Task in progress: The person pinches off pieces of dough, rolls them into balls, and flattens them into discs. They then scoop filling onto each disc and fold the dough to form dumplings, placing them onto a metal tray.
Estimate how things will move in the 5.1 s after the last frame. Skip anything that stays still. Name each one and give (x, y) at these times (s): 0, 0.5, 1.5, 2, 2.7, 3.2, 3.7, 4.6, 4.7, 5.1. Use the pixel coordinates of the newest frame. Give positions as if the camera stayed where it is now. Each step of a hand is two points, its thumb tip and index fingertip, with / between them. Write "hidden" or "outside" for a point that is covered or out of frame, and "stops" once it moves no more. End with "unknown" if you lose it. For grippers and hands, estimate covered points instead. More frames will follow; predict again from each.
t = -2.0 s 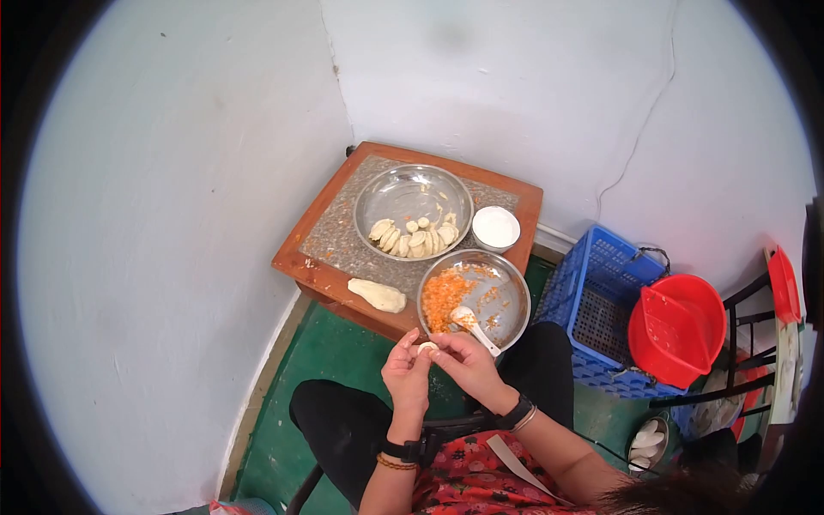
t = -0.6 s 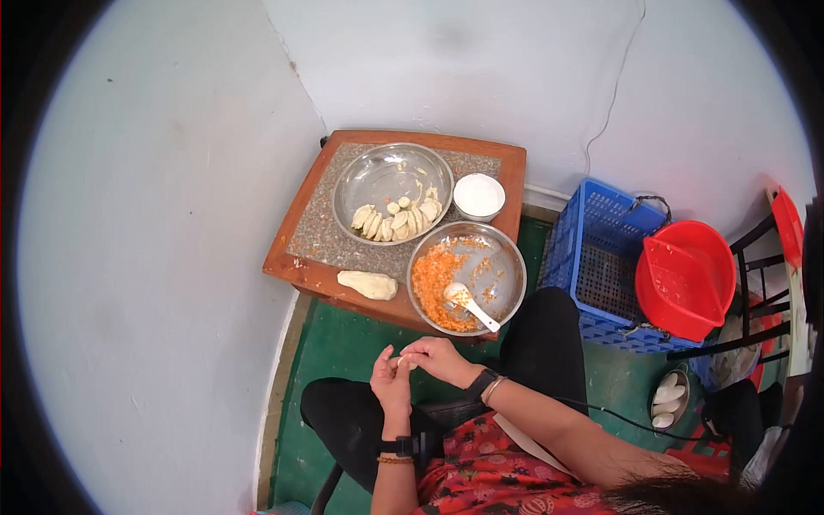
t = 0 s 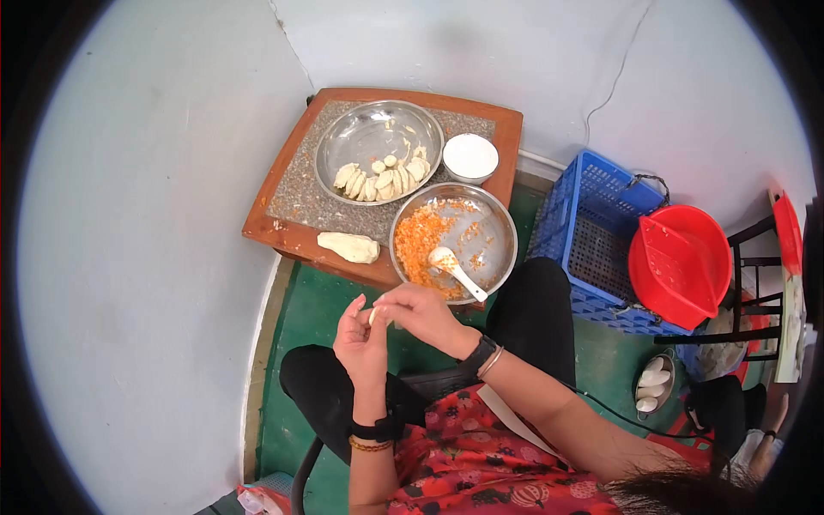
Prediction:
small round dough disc: (375, 315) (382, 315) (381, 313) (376, 312) (383, 318) (342, 310) (348, 286) (337, 284) (338, 283) (330, 284)
left hand: (380, 314)/(369, 299) (378, 315)/(373, 302) (376, 313)/(369, 301) (371, 313)/(364, 302) (380, 317)/(375, 305) (336, 310)/(331, 299) (341, 284)/(339, 274) (331, 282)/(330, 274) (331, 280)/(330, 272) (324, 282)/(324, 274)
right hand: (385, 310)/(382, 302) (388, 309)/(384, 305) (479, 286)/(424, 291) (398, 304)/(390, 293) (395, 318)/(393, 314) (576, 324)/(585, 290) (566, 450)/(566, 444) (573, 444)/(569, 442) (570, 441)/(567, 439) (569, 426)/(565, 428)

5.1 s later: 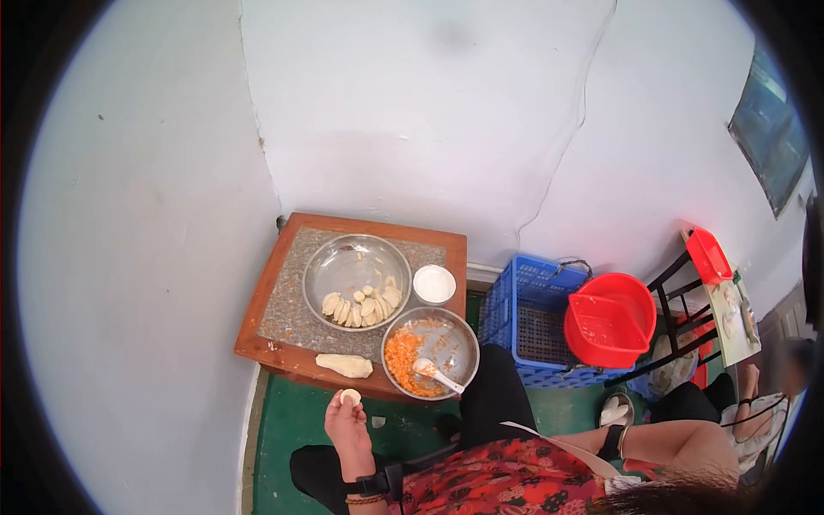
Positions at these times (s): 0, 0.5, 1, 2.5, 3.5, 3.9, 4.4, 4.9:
small round dough disc: (350, 397) (362, 399) (376, 402) (345, 419) (363, 406) (401, 383) hidden hidden
left hand: (346, 396)/(342, 390) (354, 397)/(352, 386) (369, 400)/(368, 388) (338, 415)/(336, 406) (363, 405)/(354, 395) (402, 380)/(396, 370) (433, 358)/(439, 339) (478, 353)/(471, 328)
right hand: (549, 458)/(547, 460) (536, 451)/(531, 459) (513, 449)/(507, 445) (539, 456)/(537, 450) (527, 447)/(512, 436) (590, 260)/(569, 247) (570, 276)/(552, 274) (567, 306)/(536, 306)

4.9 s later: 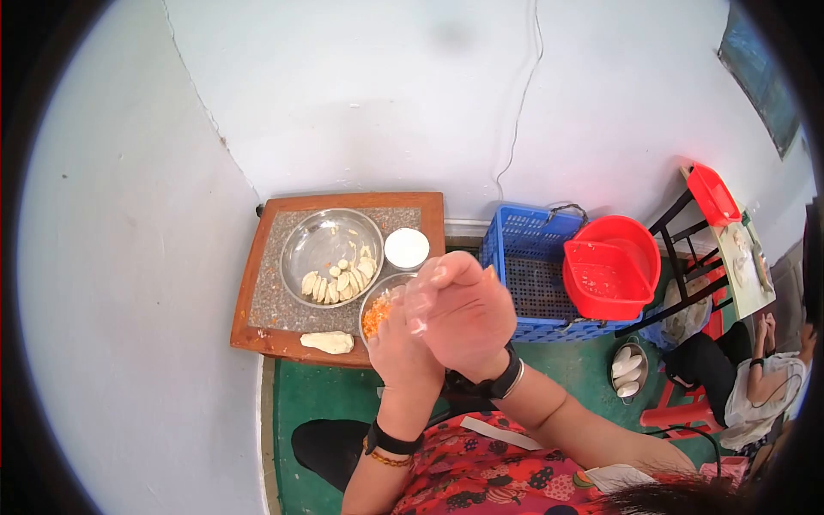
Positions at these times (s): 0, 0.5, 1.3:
left hand: (429, 324)/(416, 298) (396, 321)/(395, 303) (424, 352)/(425, 335)
right hand: (492, 273)/(441, 278) (523, 263)/(475, 272) (725, 313)/(735, 320)

